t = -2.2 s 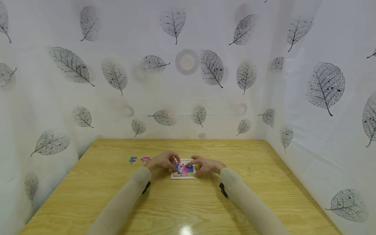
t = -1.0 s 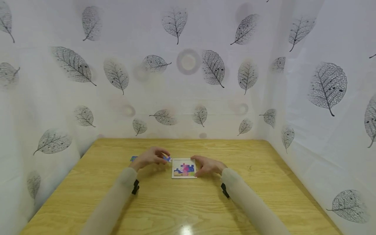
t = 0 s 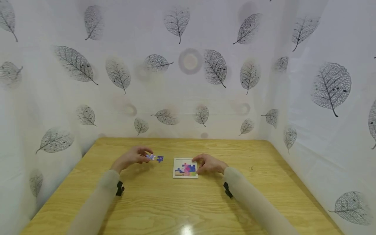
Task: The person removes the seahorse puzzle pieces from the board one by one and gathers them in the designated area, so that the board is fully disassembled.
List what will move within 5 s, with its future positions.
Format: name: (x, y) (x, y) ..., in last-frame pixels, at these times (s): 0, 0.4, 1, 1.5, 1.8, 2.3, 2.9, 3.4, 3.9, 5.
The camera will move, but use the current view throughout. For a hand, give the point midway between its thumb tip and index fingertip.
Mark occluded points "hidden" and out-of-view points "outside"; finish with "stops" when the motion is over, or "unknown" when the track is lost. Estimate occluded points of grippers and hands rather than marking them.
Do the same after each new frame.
blue, white and purple puzzle piece: (151, 157) (146, 160) (136, 162) (131, 166) stops
left hand: (150, 157) (146, 160) (136, 163) (131, 166) (131, 167) (132, 167) (131, 167) (131, 167) (131, 168) (145, 155)

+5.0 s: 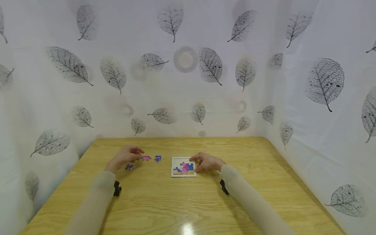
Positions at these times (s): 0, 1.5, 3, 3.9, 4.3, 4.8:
left hand: (142, 155) (176, 163) (182, 168) (183, 165) (184, 165) (183, 162)

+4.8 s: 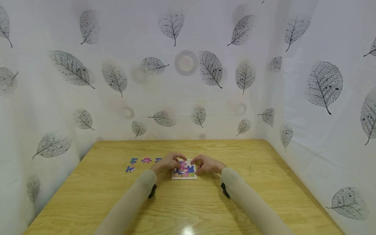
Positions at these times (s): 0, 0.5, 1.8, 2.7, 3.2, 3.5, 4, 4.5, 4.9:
pink puzzle piece: (183, 165) (174, 162) (149, 164) (143, 167) stops
left hand: (183, 164) (174, 160) (151, 162) (144, 165) (144, 166) stops

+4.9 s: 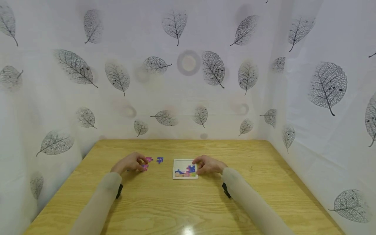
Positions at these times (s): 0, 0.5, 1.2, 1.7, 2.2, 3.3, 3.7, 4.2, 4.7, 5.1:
left hand: (146, 167) (146, 167) (149, 161) (160, 160) (173, 164) (189, 171) stops

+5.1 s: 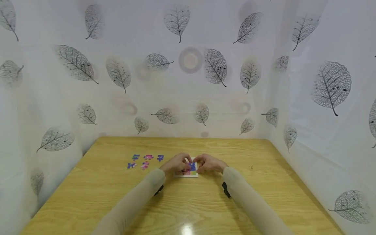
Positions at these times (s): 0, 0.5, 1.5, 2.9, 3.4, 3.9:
dark blue and purple puzzle piece: (192, 166) (190, 164) (177, 160) (161, 161) (160, 162) (158, 164)
left hand: (190, 167) (189, 164) (177, 159) (160, 160) (159, 161) (158, 165)

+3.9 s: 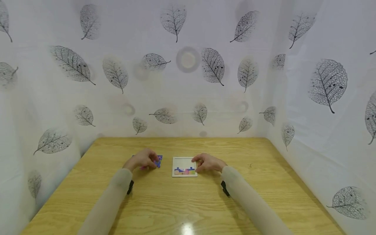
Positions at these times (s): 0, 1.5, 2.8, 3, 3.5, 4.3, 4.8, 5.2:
blue and tan corner puzzle piece: (178, 172) (178, 172) (178, 172) (179, 171) (178, 171) (178, 169) (173, 166) (166, 164)
left hand: (157, 165) (156, 167) (178, 171) (179, 172) (178, 172) (178, 168) (174, 166) (168, 163)

